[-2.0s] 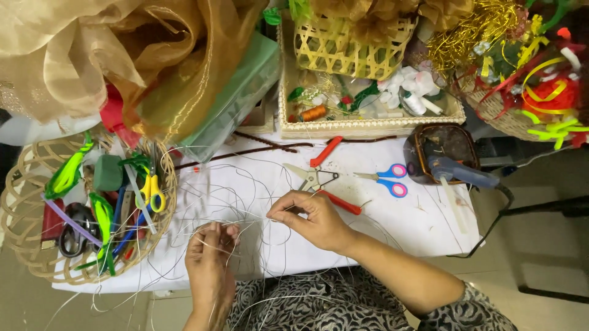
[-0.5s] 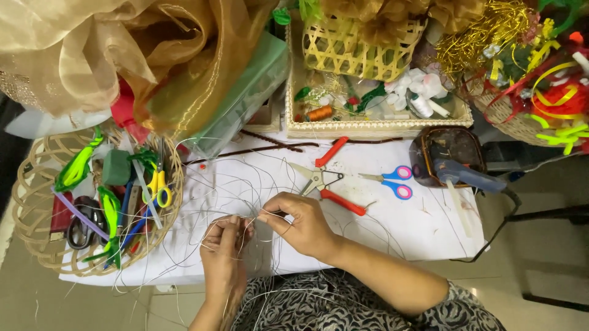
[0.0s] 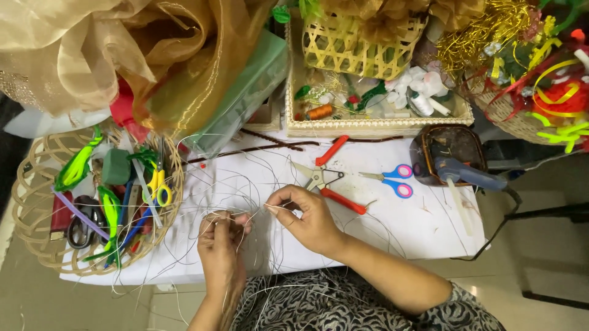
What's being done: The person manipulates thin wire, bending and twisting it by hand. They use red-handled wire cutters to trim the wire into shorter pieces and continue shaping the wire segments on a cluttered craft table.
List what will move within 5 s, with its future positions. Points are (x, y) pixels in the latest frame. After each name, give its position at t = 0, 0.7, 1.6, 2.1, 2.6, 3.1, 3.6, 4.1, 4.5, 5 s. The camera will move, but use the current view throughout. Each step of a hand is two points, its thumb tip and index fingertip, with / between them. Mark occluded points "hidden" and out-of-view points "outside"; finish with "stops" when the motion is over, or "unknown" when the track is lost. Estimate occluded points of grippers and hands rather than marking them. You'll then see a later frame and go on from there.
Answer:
tangle of thin silver wire: (248, 216) (250, 214) (253, 218) (252, 216) (246, 218) (245, 221) (245, 219) (242, 226) (244, 218) (246, 217)
left hand: (226, 214)/(229, 219) (222, 214)/(230, 215) (226, 215)/(229, 215) (236, 228)/(238, 217) (238, 290)/(241, 243) (39, 289)/(44, 272) (128, 287)/(134, 274) (137, 269)/(168, 250) (183, 270)/(192, 219) (212, 223)/(225, 215)
right hand: (271, 208)/(270, 208) (307, 189)/(306, 191) (283, 210)/(284, 209) (270, 216)/(269, 214) (267, 213)/(266, 210) (270, 210)/(271, 209) (275, 205)/(278, 203) (286, 201)/(287, 200) (299, 195)/(302, 196) (286, 206)/(288, 203)

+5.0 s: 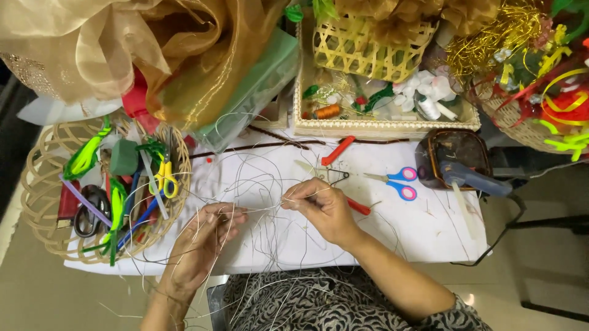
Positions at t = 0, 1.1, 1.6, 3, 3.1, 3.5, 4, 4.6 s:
tangle of thin silver wire: (250, 213) (235, 215) (229, 219) (232, 205) (234, 204) (240, 204) (240, 201) (239, 192)
left hand: (216, 218)/(230, 211) (131, 217)/(142, 205) (38, 245)/(55, 228) (213, 182)/(224, 156) (217, 184)/(227, 170) (218, 181)/(211, 152) (201, 167)/(219, 165) (182, 171)/(207, 165)
right hand: (291, 204)/(294, 200) (274, 223)/(275, 195) (279, 214)/(275, 199) (249, 208)/(233, 171) (244, 208)/(230, 174) (276, 172)/(262, 170) (279, 178)/(269, 170) (261, 143)/(259, 137)

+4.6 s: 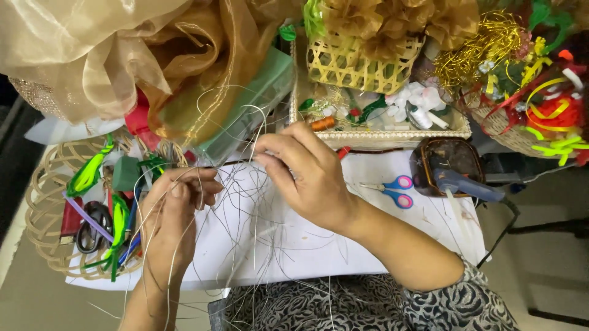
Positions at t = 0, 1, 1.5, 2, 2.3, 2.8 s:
tangle of thin silver wire: (239, 202) (241, 209) (244, 208) (250, 215) (264, 214) (241, 238)
left hand: (185, 184)/(208, 177) (240, 197)/(220, 152) (164, 226)/(169, 192) (86, 291)/(82, 222) (213, 293)/(223, 232) outside/(191, 292)
right hand: (260, 156)/(258, 149) (192, 149)/(176, 145) (337, 48)/(305, 35) (309, 148)/(292, 124) (322, 159)/(310, 136) (296, 202)/(288, 191)

